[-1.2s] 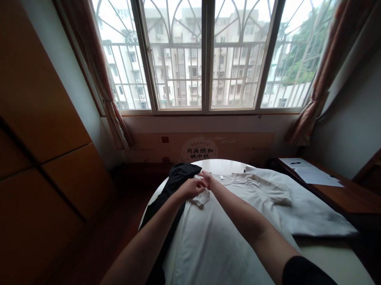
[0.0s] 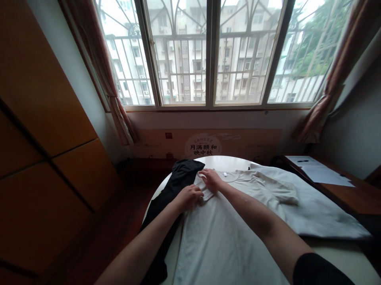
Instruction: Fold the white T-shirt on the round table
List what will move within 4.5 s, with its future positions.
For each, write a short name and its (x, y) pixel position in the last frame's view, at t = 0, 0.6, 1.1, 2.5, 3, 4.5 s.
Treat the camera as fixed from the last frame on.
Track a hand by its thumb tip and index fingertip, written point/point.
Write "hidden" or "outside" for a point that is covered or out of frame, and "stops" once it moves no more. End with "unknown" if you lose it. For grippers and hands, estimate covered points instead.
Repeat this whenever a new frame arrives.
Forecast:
white T-shirt: (227, 230) (232, 231) (228, 227) (229, 231) (227, 226) (233, 237)
left hand: (197, 199)/(202, 201) (204, 207)/(207, 193) (206, 219)/(205, 197) (222, 213)/(223, 203) (272, 257)/(272, 236) (288, 215)/(286, 204)
right hand: (203, 178)/(197, 174) (211, 191)/(207, 182) (196, 180)/(194, 173) (283, 181)/(287, 180) (283, 181)/(286, 177) (286, 178)/(287, 167)

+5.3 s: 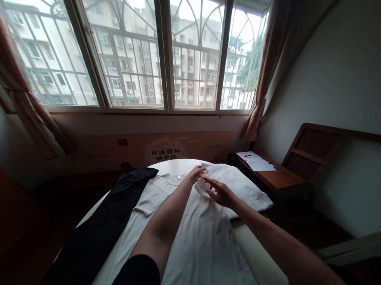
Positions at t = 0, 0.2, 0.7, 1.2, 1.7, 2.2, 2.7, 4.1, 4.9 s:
white T-shirt: (188, 228) (188, 227) (188, 226) (189, 226) (186, 228) (184, 226) (187, 222) (185, 226) (184, 247)
left hand: (207, 166)/(205, 168) (209, 172)/(207, 171) (206, 174)/(209, 168) (205, 174)/(208, 168) (215, 196)/(216, 195) (204, 182)/(205, 183) (205, 174)/(207, 173) (191, 189)/(195, 189) unknown
right hand: (211, 189)/(205, 175) (221, 192)/(218, 175) (220, 191)/(218, 189) (221, 191)/(216, 187) (221, 193)/(217, 188) (221, 194)/(215, 188) (222, 194)/(215, 191) (218, 201)/(210, 191) (218, 202)/(210, 194)

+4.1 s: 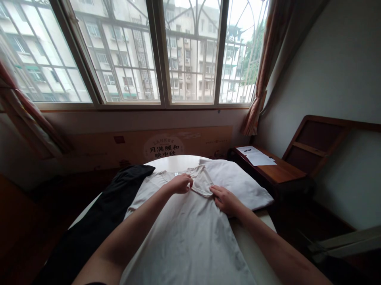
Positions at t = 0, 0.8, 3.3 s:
white T-shirt: (182, 225) (181, 247) outside

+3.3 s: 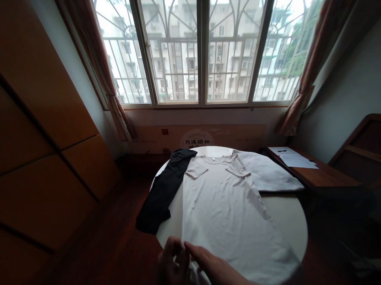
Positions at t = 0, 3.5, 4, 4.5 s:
white T-shirt: (225, 210) (217, 203) (219, 203) (222, 210)
left hand: (187, 246)/(183, 257) (228, 157)/(226, 157) (232, 161)/(233, 157) (214, 198)/(215, 193)

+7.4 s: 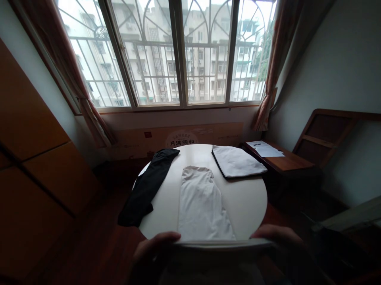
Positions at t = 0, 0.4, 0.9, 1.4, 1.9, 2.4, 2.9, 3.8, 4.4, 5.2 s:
white T-shirt: (205, 222) (202, 202) (199, 191) (199, 191) (199, 191) (199, 191) (202, 192) (198, 178) stops
left hand: (165, 249)/(173, 240) (185, 169)/(186, 171) (183, 167)/(184, 164) (213, 228)/(221, 207) (222, 238)/(231, 218) (215, 214)/(220, 207) (213, 175)/(215, 175) (193, 176)/(192, 169) (194, 181)/(190, 173) (192, 221)/(195, 200)
right hand: (260, 245)/(254, 246) (214, 168)/(213, 171) (209, 163)/(209, 160) (196, 182)/(193, 175) (196, 175)/(193, 168) (213, 170)/(209, 165) (224, 206)/(220, 192) (205, 180)/(203, 169) (201, 174)/(203, 167) (215, 213)/(207, 195)

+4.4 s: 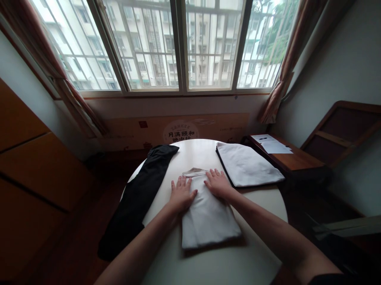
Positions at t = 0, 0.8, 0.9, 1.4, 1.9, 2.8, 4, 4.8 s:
white T-shirt: (207, 207) (207, 207) (207, 207) (209, 210) (212, 220) (213, 242) (216, 228) (216, 229)
left hand: (196, 190)/(191, 179) (195, 255)/(199, 222) (192, 263)/(194, 229) (180, 247)/(191, 246) (185, 246)/(189, 248) (176, 267)/(187, 235) (191, 233)/(199, 237) (203, 250)/(207, 250)
right hand: (205, 182)/(206, 172) (225, 242)/(215, 214) (234, 253)/(220, 222) (243, 235)/(231, 229) (244, 234)/(241, 236) (247, 240)/(237, 233) (250, 230)/(243, 228) (253, 231)/(243, 228)

